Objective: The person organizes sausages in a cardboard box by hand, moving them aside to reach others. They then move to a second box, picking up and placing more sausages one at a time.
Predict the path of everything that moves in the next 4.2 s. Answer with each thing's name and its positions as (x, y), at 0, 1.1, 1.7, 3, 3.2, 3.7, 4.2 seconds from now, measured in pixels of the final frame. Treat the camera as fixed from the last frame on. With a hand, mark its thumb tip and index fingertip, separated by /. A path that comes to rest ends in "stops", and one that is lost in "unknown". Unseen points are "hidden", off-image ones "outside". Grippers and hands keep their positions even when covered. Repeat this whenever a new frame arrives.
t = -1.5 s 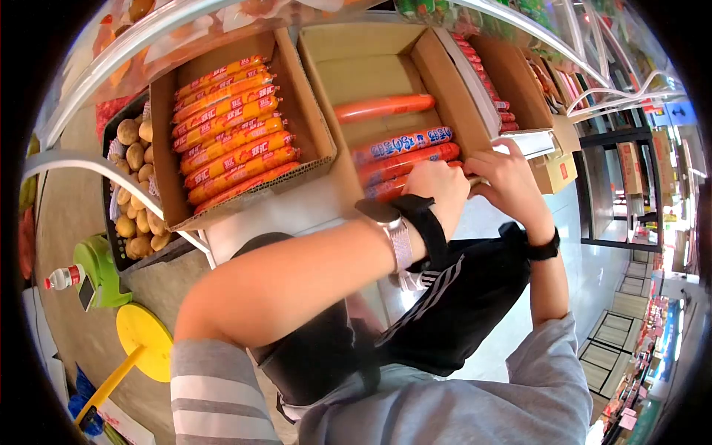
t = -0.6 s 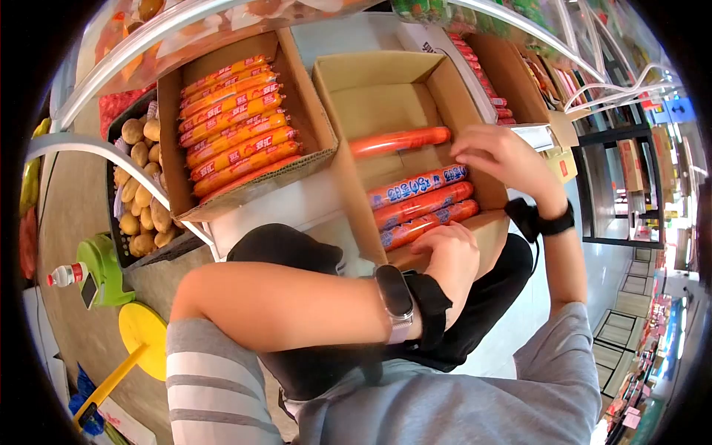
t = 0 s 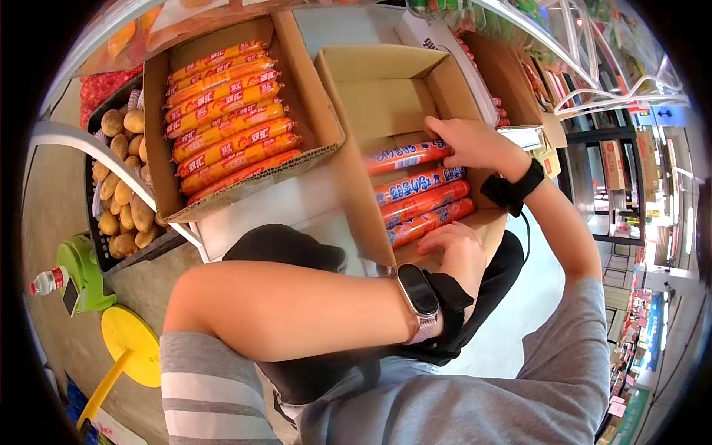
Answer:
orange sausage with blue lettering: (409, 155) (403, 162) (387, 101) stops
orange sausage with blue lettering: (419, 184) (419, 184) (419, 184) (410, 176) (409, 176) (408, 168) (395, 140)
right hand: (448, 157)/(431, 130) (451, 155)/(430, 141) (465, 172)/(453, 158) (432, 171)/(414, 152) (440, 164)/(424, 145) (424, 169)/(411, 148) (409, 143)/(399, 120)

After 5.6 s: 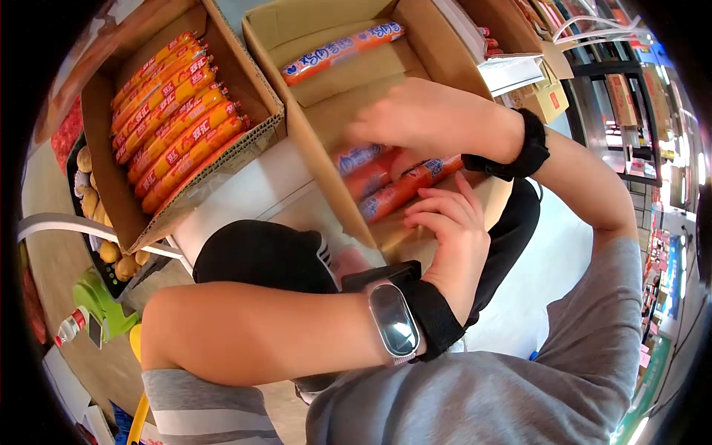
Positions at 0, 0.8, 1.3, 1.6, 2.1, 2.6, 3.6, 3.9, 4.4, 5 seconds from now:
orange sausage with blue lettering: (376, 148) (380, 131) (376, 125) (375, 125) (383, 119) stops
orange sausage with blue lettering: (413, 185) (413, 185) (413, 185) (413, 185) (407, 185) (408, 189) (410, 187) (429, 105) (428, 159) (421, 178)
right hand: (399, 161)/(364, 138) (411, 145)/(400, 119) (402, 133)/(394, 112) (407, 138)/(400, 115) (429, 165)/(427, 148) (431, 183)/(420, 165) (436, 187)/(421, 159) (447, 140)/(427, 100) (464, 133)/(451, 110) (467, 160)/(448, 139)

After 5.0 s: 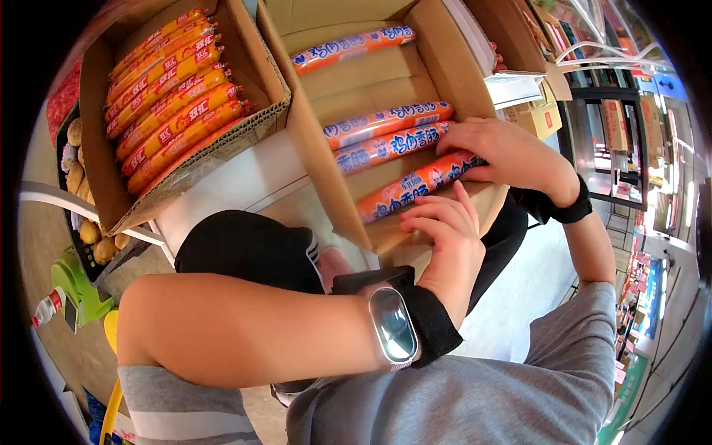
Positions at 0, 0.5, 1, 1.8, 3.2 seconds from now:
orange sausage with blue lettering: (394, 145) (394, 145) (396, 143) (401, 170) (408, 167)
left hand: (443, 219)/(447, 180) (449, 238)/(464, 199) (450, 237)/(465, 200) (449, 232)/(464, 199) (453, 232)/(470, 198)
right hand: (465, 170)/(448, 148) (461, 169)/(447, 154) (426, 140)/(414, 126) (421, 160)/(395, 147) (409, 115)/(393, 99)

